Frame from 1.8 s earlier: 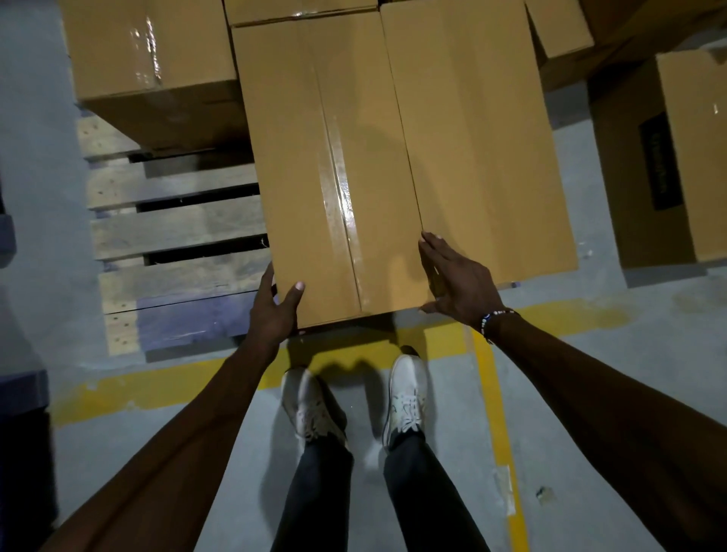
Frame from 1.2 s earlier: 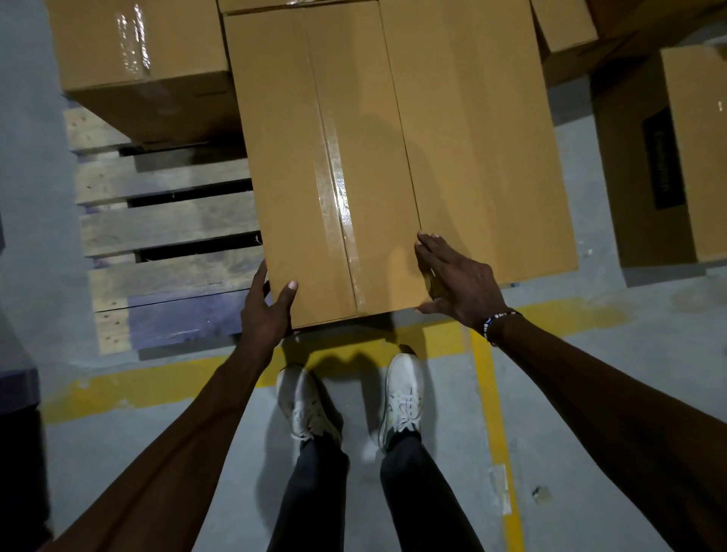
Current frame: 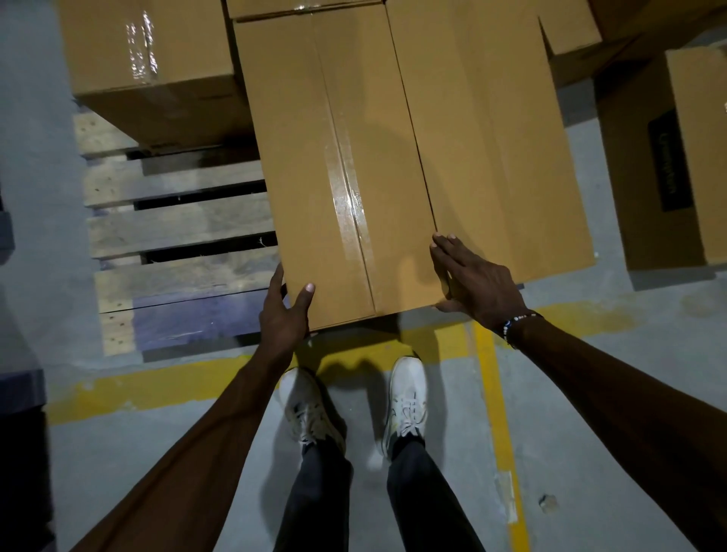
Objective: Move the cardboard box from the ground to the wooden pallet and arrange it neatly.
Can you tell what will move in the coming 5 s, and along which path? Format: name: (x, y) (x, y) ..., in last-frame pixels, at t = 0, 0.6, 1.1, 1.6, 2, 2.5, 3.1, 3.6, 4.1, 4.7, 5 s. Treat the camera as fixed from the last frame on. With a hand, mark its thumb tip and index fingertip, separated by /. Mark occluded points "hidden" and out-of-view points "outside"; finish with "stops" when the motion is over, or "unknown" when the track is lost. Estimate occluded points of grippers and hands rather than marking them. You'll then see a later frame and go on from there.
taped brown cardboard box: (338, 164) (344, 174) (350, 174) (350, 172) (351, 170) (347, 164) stops
left hand: (312, 279)/(282, 259) (329, 283)/(285, 255) (328, 283)/(289, 254) (328, 283)/(289, 251) (326, 285)/(289, 257) (300, 233)/(284, 211) unknown
right hand: (438, 310)/(436, 242) (418, 314)/(417, 232) (412, 319)/(418, 233) (419, 315)/(419, 233) (426, 309)/(421, 232) (540, 229)/(549, 184) unknown

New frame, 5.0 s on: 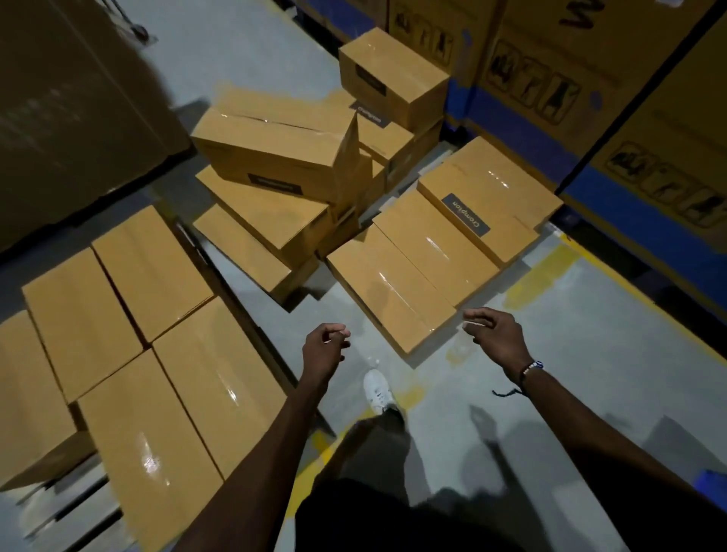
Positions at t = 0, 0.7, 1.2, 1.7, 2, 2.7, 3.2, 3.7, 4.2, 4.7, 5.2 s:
taped brown cardboard box: (389, 287) (389, 287) (383, 287) (380, 291) (377, 294) (403, 285) (372, 276) (302, 380) outside outside outside
left hand: (340, 332)/(347, 332) (378, 303)/(373, 295) (391, 301)/(363, 288) (387, 304)/(358, 293) (383, 309)/(354, 296) (401, 290)/(367, 282) (390, 298)/(330, 318) (343, 476)/(290, 531) outside outside outside
right hand: (468, 329)/(464, 317) (433, 281)/(433, 273) (421, 278)/(420, 266) (407, 277)/(411, 266) (401, 279)/(406, 268) (432, 261)/(433, 248) (429, 230)/(412, 208) (363, 337)/(330, 308) outside/(225, 522) outside outside

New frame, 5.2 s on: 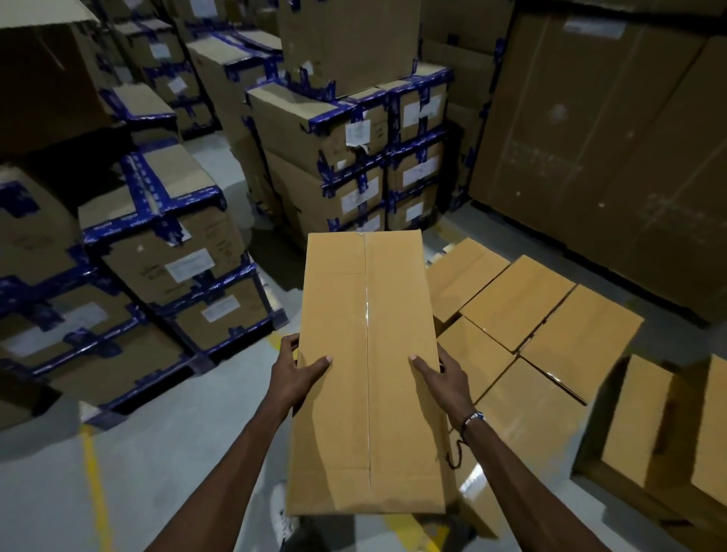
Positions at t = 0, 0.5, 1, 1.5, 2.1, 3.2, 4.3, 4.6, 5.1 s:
taped brown cardboard box: (368, 364) (352, 337) (357, 342) (366, 363) (376, 369) (388, 371) (389, 368) stops
left hand: (330, 358)/(306, 337) (303, 298)/(294, 279) (325, 285)/(322, 270) (346, 311)/(347, 299) (359, 323)/(360, 313) (351, 341)/(356, 328) (344, 346)/(346, 338) stops
right hand: (414, 356)/(424, 341) (364, 317)/(382, 315) (368, 313)/(381, 315) (376, 338)/(387, 343) (386, 347)/(395, 354) (372, 381)/(397, 377) (346, 397)/(386, 379) stops

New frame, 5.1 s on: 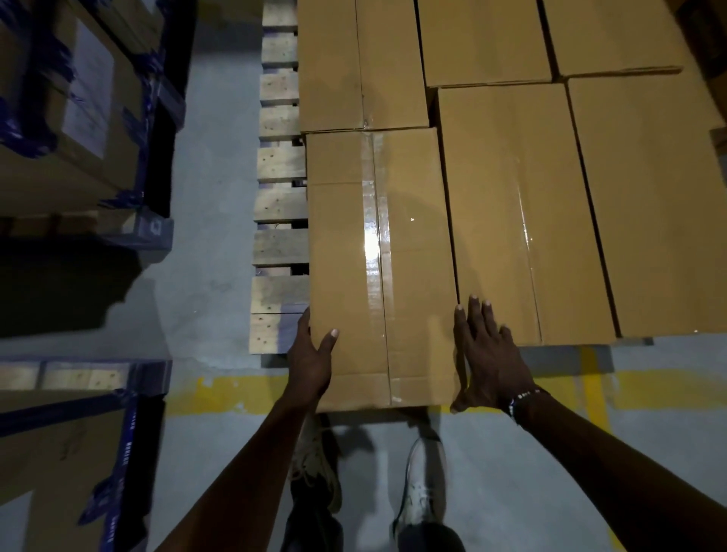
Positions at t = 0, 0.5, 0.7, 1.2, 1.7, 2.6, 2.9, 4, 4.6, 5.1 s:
taped brown cardboard box: (382, 264) (389, 275) (389, 278) (389, 278) (389, 278) (389, 278) (389, 278) (385, 260) (383, 253) (377, 239)
taped brown cardboard box: (361, 48) (361, 48) (361, 48) (359, 33) (360, 43) (361, 32) (359, 23) (366, 80) stops
left hand: (336, 327)/(313, 306) (322, 274)/(303, 253) (320, 227)/(301, 208) (325, 125)/(296, 122) (325, 111)/(310, 112) (326, 103)/(310, 102) (335, 117)/(305, 115) (340, 316)/(311, 287) (342, 357)/(313, 338) (333, 335)/(309, 318)
right hand: (445, 411)/(463, 305) (417, 329)/(458, 245) (413, 267)/(461, 200) (403, 123)/(425, 115) (400, 112)/(420, 114) (403, 105)/(427, 94) (405, 128)/(422, 109) (425, 331)/(440, 296) (445, 382)/(468, 334) (426, 370)/(457, 316)

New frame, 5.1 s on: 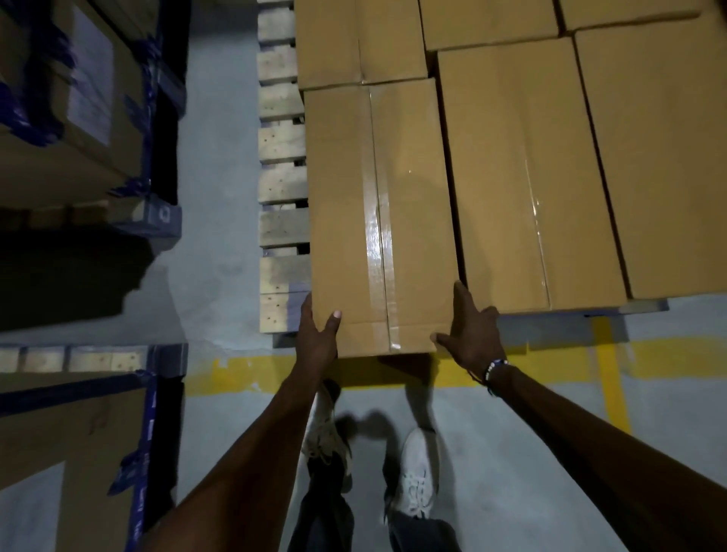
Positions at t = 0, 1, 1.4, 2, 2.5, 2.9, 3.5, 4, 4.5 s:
taped brown cardboard box: (381, 214) (382, 195) (381, 185) (383, 194) (383, 194) (384, 197) (387, 198) (393, 197) (391, 187)
left hand: (338, 307)/(315, 293) (342, 289)/(318, 274) (342, 278)/(316, 264) (343, 238)/(311, 223) (339, 151)/(312, 145) (354, 156)/(313, 133) (358, 157)/(320, 128) (361, 155)/(326, 128) (354, 66)/(300, 49)
right hand: (432, 339)/(462, 284) (468, 332)/(465, 264) (467, 321)/(466, 263) (463, 268)/(482, 214) (434, 194)/(453, 157) (414, 147)/(425, 109) (420, 143)/(432, 109) (425, 140)/(438, 108) (401, 106)/(416, 36)

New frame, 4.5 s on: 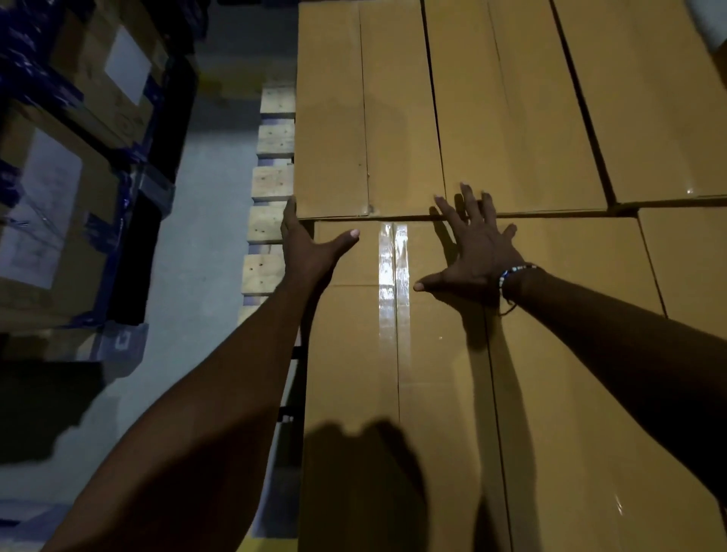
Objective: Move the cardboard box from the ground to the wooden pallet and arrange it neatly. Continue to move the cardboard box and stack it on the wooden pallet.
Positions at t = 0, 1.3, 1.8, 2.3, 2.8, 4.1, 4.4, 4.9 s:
taped brown cardboard box: (398, 381) (399, 368) (399, 367) (422, 378) stops
left hand: (359, 232)/(295, 200) (355, 230)/(327, 188) (354, 230)/(331, 187) (359, 230)/(339, 194) (385, 245)/(356, 209) unknown
right hand: (416, 288)/(438, 200) (423, 279)/(444, 198) (422, 280)/(451, 197) (424, 285)/(465, 205) (553, 263)/(596, 221) unknown

